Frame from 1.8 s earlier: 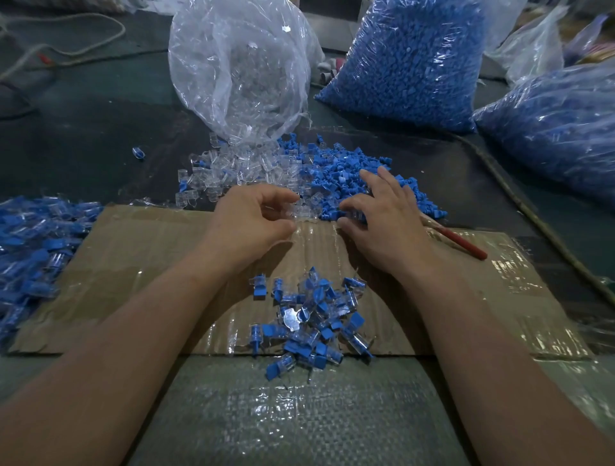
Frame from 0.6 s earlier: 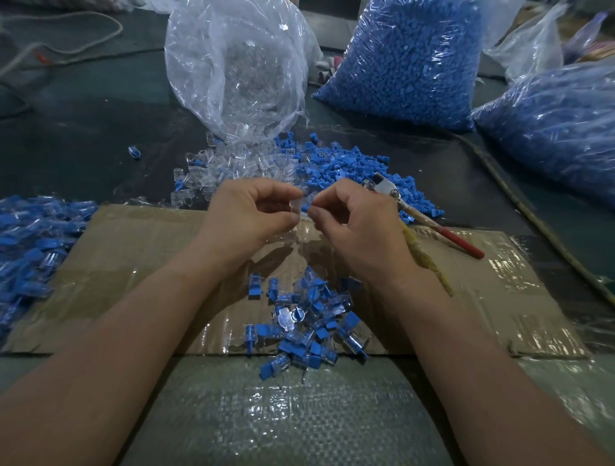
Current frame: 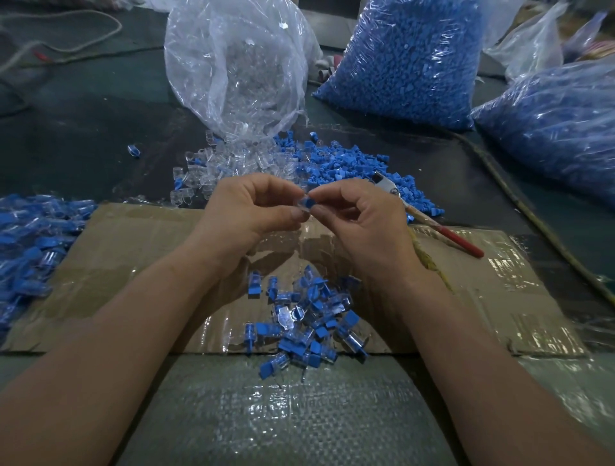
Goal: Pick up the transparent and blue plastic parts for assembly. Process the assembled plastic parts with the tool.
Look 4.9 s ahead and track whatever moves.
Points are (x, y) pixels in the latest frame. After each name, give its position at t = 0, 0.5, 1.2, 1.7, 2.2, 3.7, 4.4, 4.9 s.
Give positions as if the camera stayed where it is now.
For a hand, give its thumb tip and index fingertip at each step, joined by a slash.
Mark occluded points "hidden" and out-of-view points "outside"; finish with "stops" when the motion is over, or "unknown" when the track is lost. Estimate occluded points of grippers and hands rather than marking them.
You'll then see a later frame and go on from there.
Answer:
pliers with red and yellow handles: (413, 215) (413, 215) (413, 215) (413, 215) (413, 215) (344, 192) (334, 204) (331, 204)
small transparent plastic housing: (300, 205) (303, 206) (301, 210) (303, 211) (304, 214) (286, 190) stops
small blue plastic insert: (307, 203) (311, 204) (306, 211) (308, 212) (307, 215) (289, 186) stops
left hand: (306, 218)/(307, 201) (300, 221)/(307, 203) (300, 215)/(300, 212) (302, 217)/(302, 213) (303, 220)/(303, 216) (282, 192)/(284, 189) (287, 190)/(287, 182) (289, 187)/(286, 182)
right hand: (310, 207)/(303, 189) (310, 214)/(299, 191) (295, 225)/(293, 197) (297, 226)/(295, 197) (299, 228)/(296, 201) (361, 219)/(358, 183) (334, 231)/(336, 202) (336, 230)/(336, 213)

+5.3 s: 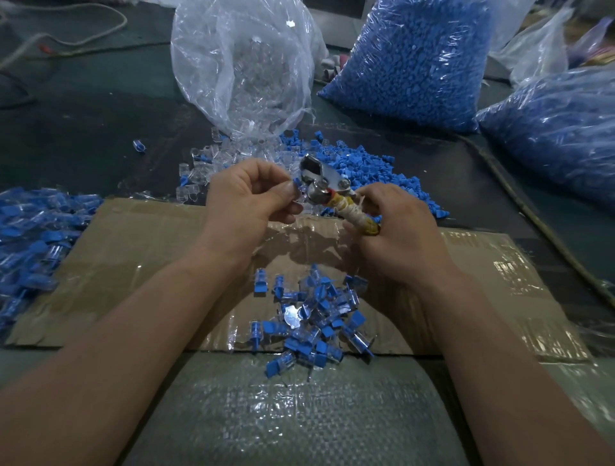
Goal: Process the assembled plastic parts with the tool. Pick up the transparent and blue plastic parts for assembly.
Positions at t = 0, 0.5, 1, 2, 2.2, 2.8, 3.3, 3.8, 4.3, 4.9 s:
pliers with red and yellow handles: (344, 201) (376, 193) (397, 201) (397, 204) (395, 201) (431, 221) stops
small transparent plastic housing: (294, 185) (307, 207) (324, 264) stops
small blue plastic insert: (297, 182) (309, 215) (328, 272) (332, 256) stops
left hand: (292, 189)/(292, 185) (303, 207)/(307, 203) (327, 264)/(326, 261) (257, 191)/(255, 187) (259, 194)/(259, 194) (303, 214)/(307, 209) (311, 227)/(313, 209) (314, 219)/(312, 206) (309, 214)/(307, 183) (305, 216)/(302, 209)
right hand: (343, 220)/(347, 201) (359, 216)/(387, 195) (374, 222)/(414, 206) (370, 215)/(411, 209) (374, 206)/(412, 194) (339, 209)/(340, 193) (337, 211)/(342, 208) (340, 210)/(345, 210) (341, 194)/(331, 189) (330, 206)/(319, 206)

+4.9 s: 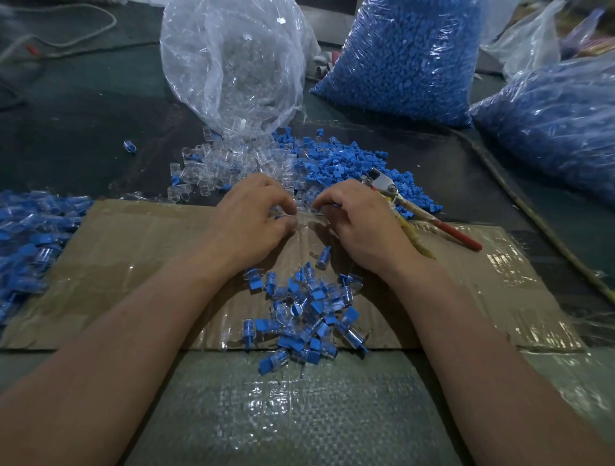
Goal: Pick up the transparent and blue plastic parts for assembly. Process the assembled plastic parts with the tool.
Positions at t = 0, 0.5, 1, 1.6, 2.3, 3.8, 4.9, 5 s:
pliers with red and yellow handles: (409, 211) (409, 211) (409, 211) (409, 211) (409, 211) (409, 211) (385, 194) (389, 199)
small transparent plastic housing: hidden (297, 217) (296, 193) (301, 196) (305, 200) (306, 208) (300, 202) (299, 200)
small blue plastic insert: hidden hidden (329, 192) (315, 196) (310, 200) (313, 207) (305, 200) (304, 198)
left hand: (298, 214)/(295, 207) (304, 222)/(298, 211) (293, 194)/(309, 183) (303, 200)/(303, 191) (304, 200)/(308, 195) (298, 214)/(302, 207) (300, 205)/(297, 202) (299, 205)/(297, 201)
right hand: (323, 203)/(312, 204) (311, 221)/(298, 221) (327, 193)/(324, 183) (316, 200)/(323, 200) (298, 211)/(310, 213) (313, 213)/(312, 176) (359, 203)/(390, 164) (367, 219)/(406, 179)

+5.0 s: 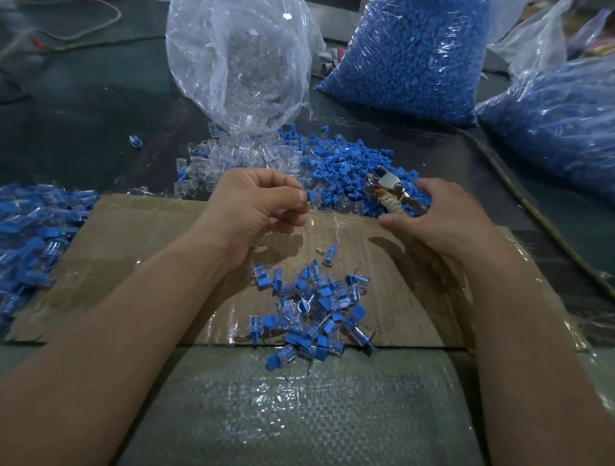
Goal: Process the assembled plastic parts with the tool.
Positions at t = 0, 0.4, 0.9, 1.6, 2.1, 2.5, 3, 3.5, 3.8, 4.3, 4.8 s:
pliers with red and yellow handles: (396, 197) (397, 199) (372, 176) (343, 196) (340, 195) (343, 196) (339, 196) (368, 180) (389, 193) (388, 200) (385, 197)
small transparent plastic housing: (307, 197) (305, 195) (297, 185) (293, 177) (295, 178) (297, 179) (293, 177) (311, 200) (324, 260) (344, 263) (344, 263)
small blue plastic insert: (311, 195) (309, 193) (301, 181) (297, 173) (298, 173) (301, 175) (296, 173) (314, 205) (326, 268) (345, 271) (345, 271)
left hand: (306, 202)/(304, 197) (305, 202)/(305, 198) (295, 189)/(295, 183) (292, 180)/(294, 174) (295, 184)/(298, 178) (295, 183)/(298, 177) (293, 179)/(294, 175) (306, 206)/(307, 206) (326, 256)/(325, 252) (279, 195)/(283, 185) (299, 215)/(301, 214)
right hand: (372, 217)/(412, 177) (381, 225)/(410, 208) (380, 202)/(375, 179) (334, 214)/(345, 197) (333, 217)/(340, 198) (334, 217)/(343, 201) (330, 217)/(338, 207) (355, 199)/(379, 191) (365, 212)/(400, 195) (365, 217)/(402, 198) (360, 207)/(396, 203)

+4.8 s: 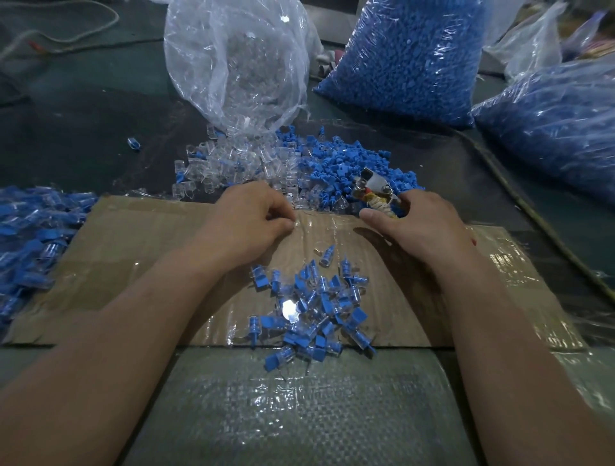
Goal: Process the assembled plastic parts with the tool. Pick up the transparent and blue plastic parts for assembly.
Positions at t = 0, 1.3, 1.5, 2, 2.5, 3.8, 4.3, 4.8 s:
pliers with red and yellow handles: (382, 198) (406, 210) stops
small transparent plastic housing: hidden (305, 216) (307, 213) (313, 207) (315, 202) (311, 200) stops
left hand: (296, 217)/(299, 215) (304, 213)/(305, 211) (307, 219)/(310, 214) (319, 213)/(317, 205) (317, 208)/(310, 206) (312, 211)/(312, 198) (309, 210)/(310, 198) (310, 213)/(309, 203)
right hand: (358, 208)/(394, 204) (314, 208)/(308, 204) (312, 209)/(301, 201) (297, 220)/(298, 191) (301, 212)/(302, 186) (317, 201)/(317, 203) (309, 205)/(311, 212) (306, 212)/(304, 178)

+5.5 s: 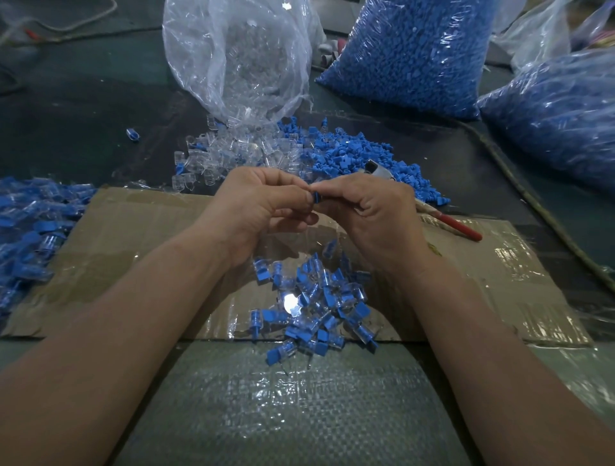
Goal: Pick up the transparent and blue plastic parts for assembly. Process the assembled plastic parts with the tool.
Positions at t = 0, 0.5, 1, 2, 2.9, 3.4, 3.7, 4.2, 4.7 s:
pliers with red and yellow handles: (423, 208) (423, 208) (392, 198) (349, 184) (341, 190) (340, 189) (339, 189) (363, 176) (387, 189)
small transparent plastic housing: (311, 197) (308, 192) (306, 189) (298, 169) (296, 174) (296, 175) (295, 174) (301, 192) (322, 259)
small blue plastic insert: (316, 197) (313, 191) (310, 187) (302, 165) (300, 171) (300, 171) (298, 170) (306, 215) (315, 266)
left hand: (315, 207)/(311, 198) (311, 200)/(307, 193) (307, 197)/(305, 192) (295, 173)/(295, 165) (295, 178)/(295, 171) (292, 177)/(293, 170) (290, 177)/(293, 171) (296, 190)/(302, 187) (328, 236)/(328, 236)
right hand: (314, 198)/(309, 176) (352, 186)/(358, 167) (368, 233)/(402, 194) (360, 214)/(354, 184) (347, 218)/(346, 197) (346, 214)/(343, 200) (344, 215)/(343, 203) (357, 198)/(367, 180) (363, 207)/(397, 183)

